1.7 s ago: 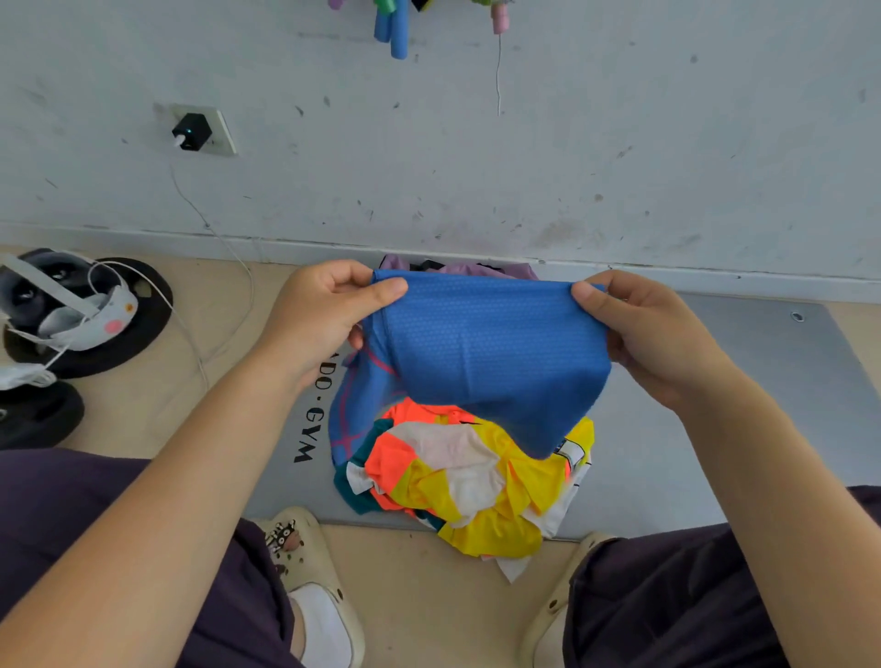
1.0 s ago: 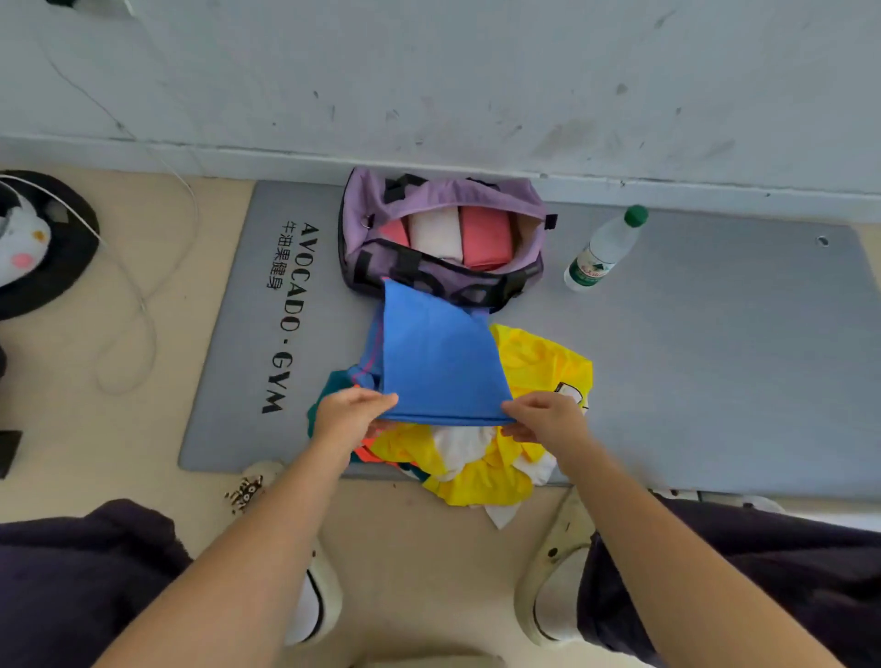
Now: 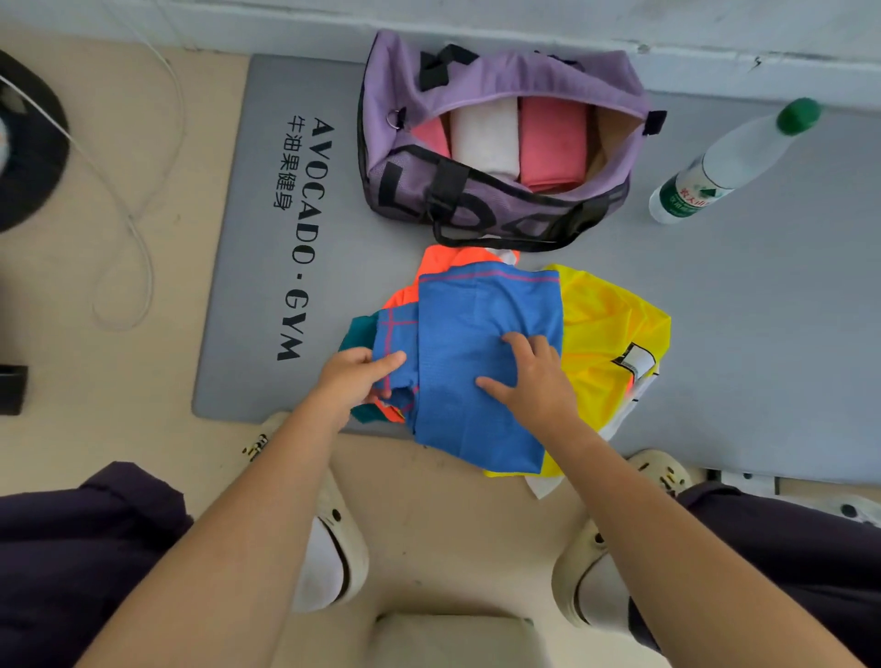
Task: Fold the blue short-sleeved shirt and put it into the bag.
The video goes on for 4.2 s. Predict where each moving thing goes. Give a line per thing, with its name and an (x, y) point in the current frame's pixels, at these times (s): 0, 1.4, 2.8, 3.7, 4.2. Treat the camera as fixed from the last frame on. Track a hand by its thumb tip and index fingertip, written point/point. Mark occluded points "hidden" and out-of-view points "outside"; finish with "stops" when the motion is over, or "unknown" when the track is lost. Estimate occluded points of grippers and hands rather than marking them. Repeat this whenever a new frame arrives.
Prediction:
left hand: (402, 356)/(386, 372) (437, 305)/(423, 299) (401, 338)/(372, 347) (389, 351)/(385, 367) (409, 351)/(402, 358)
right hand: (478, 376)/(505, 339) (521, 289)/(521, 269) (486, 345)/(508, 312) (446, 387)/(465, 326) (445, 388)/(465, 326)

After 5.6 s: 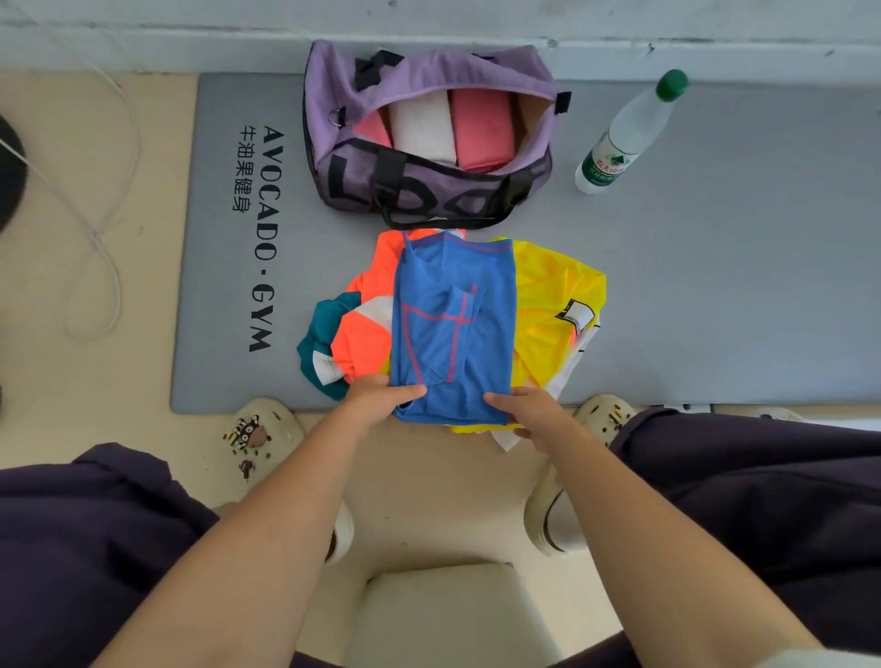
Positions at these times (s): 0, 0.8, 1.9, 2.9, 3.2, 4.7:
blue short-sleeved shirt: (453, 328) (456, 312) (449, 301) (458, 308) (457, 308) (467, 154)
left hand: (424, 387)/(415, 385) (422, 291)/(424, 290) (414, 318)/(409, 330) (427, 316)/(414, 320) (430, 300)/(421, 305) (428, 145)/(421, 165)
right hand: (483, 392)/(492, 398) (511, 286)/(508, 289) (490, 324)/(500, 322) (494, 307)/(509, 311) (493, 293)/(499, 303) (501, 126)/(507, 138)

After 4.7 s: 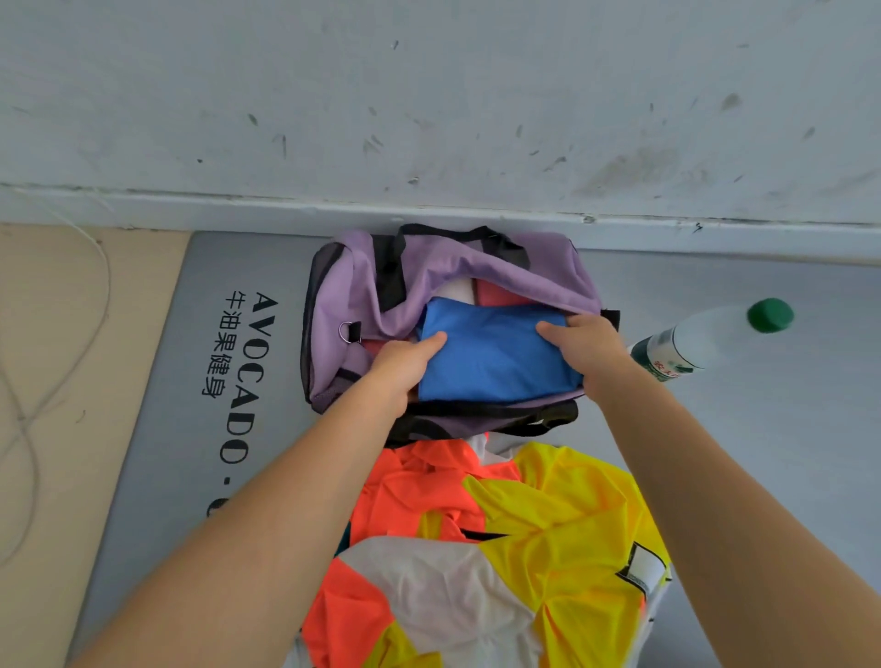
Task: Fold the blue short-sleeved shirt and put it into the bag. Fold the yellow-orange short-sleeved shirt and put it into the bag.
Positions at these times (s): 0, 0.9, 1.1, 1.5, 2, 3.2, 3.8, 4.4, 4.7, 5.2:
blue short-sleeved shirt: (496, 353) (476, 336) stops
yellow-orange short-sleeved shirt: (496, 565) (496, 565) (496, 565) (484, 523) (488, 487) (422, 441) (486, 550) (442, 462) (484, 533) (410, 526)
left hand: (447, 336)/(436, 349) (420, 320)/(410, 304) (428, 422)/(422, 446) (445, 567)/(435, 577) unknown
right hand: (537, 321)/(543, 329) (512, 322)/(521, 308) (527, 429)/(525, 434) (524, 591)/(536, 585) unknown

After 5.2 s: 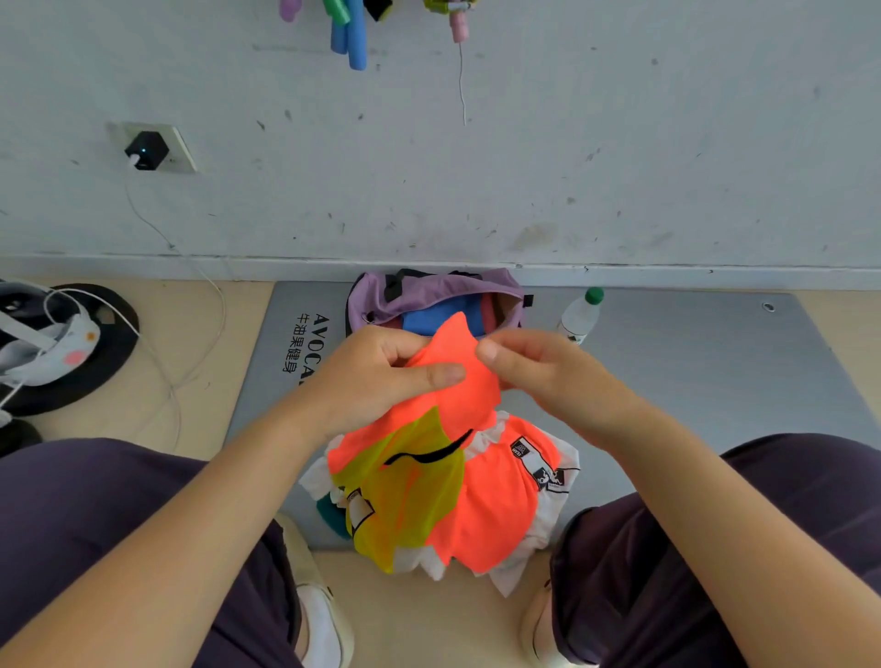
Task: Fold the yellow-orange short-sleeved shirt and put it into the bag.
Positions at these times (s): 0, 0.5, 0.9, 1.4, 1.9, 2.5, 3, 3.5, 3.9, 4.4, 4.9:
yellow-orange short-sleeved shirt: (413, 455) (459, 425) (439, 404) (423, 426) (436, 430) (459, 407) (424, 373) (444, 396) (458, 406) (448, 442) (465, 346)
left hand: (466, 373)/(417, 395) (446, 395)/(408, 401) (427, 324)/(416, 333) (403, 328)/(402, 336) (414, 366)/(409, 379) (443, 334)/(469, 334) (369, 268)/(401, 277) (371, 304)/(368, 314) (349, 309)/(347, 326) (393, 383)/(321, 380) (346, 149)/(310, 192)
right hand: (468, 350)/(470, 372) (525, 308)/(508, 311) (565, 269)/(557, 273) (512, 340)/(499, 320) (511, 331)/(515, 340) (531, 306)/(492, 319) (510, 336)/(501, 358) (560, 299)/(563, 321) (561, 323)/(586, 349) (534, 408)/(598, 393) (601, 175)/(582, 205)

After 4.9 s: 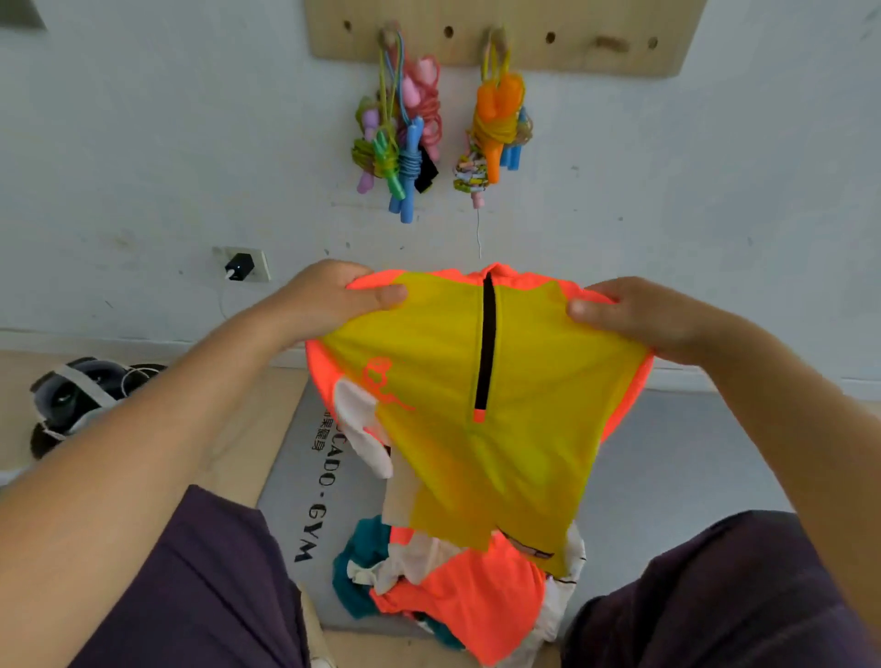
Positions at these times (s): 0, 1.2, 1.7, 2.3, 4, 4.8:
yellow-orange short-sleeved shirt: (479, 406) (462, 522) (449, 575) (449, 592) (445, 569) (453, 448)
left hand: (413, 289)/(382, 308) (397, 407)/(372, 410) (387, 473)/(373, 467) (361, 537)/(352, 554) (351, 530)/(340, 546) (345, 411)/(351, 393)
right hand: (557, 309)/(554, 322) (524, 401)/(534, 407) (521, 469)/(533, 463) (537, 545)/(547, 564) (538, 547)/(542, 552) (581, 418)/(574, 407)

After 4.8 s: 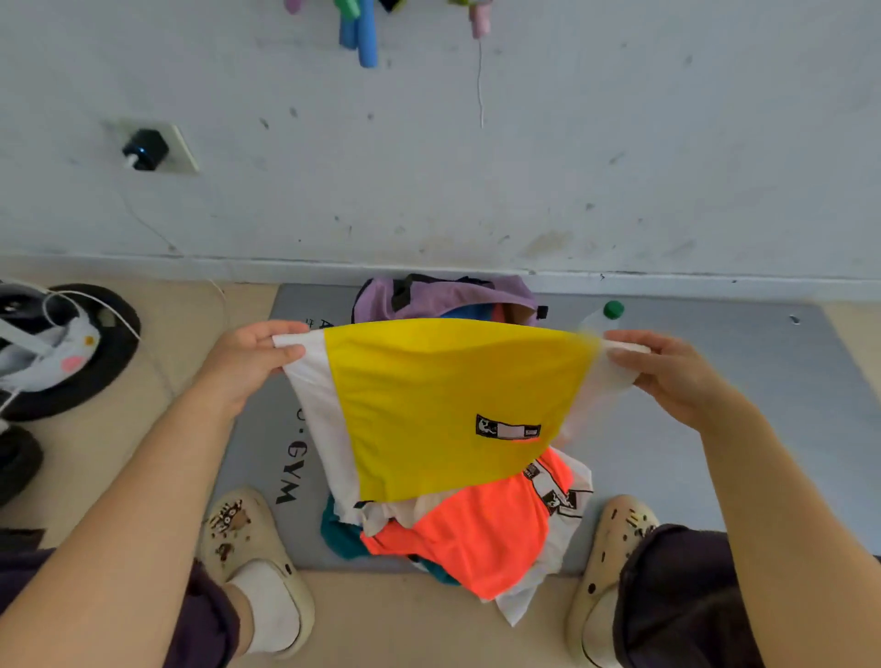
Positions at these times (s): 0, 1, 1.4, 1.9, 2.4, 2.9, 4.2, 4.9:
yellow-orange short-sleeved shirt: (447, 406) (470, 414) (462, 396) (446, 469) (453, 426) (450, 479) (449, 496) (447, 488)
left hand: (303, 355)/(308, 331) (242, 328)/(248, 317) (228, 313)/(237, 312) (237, 304)/(233, 307) (309, 432)/(302, 448) (352, 526)/(352, 534) (399, 433)/(392, 427) (413, 426)/(402, 436)
right hand: (615, 355)/(605, 341) (685, 335)/(689, 332) (685, 341)/(702, 357) (657, 343)/(667, 354) (599, 443)/(606, 461) (553, 520)/(557, 530) (497, 440)/(510, 439) (499, 433)/(516, 448)

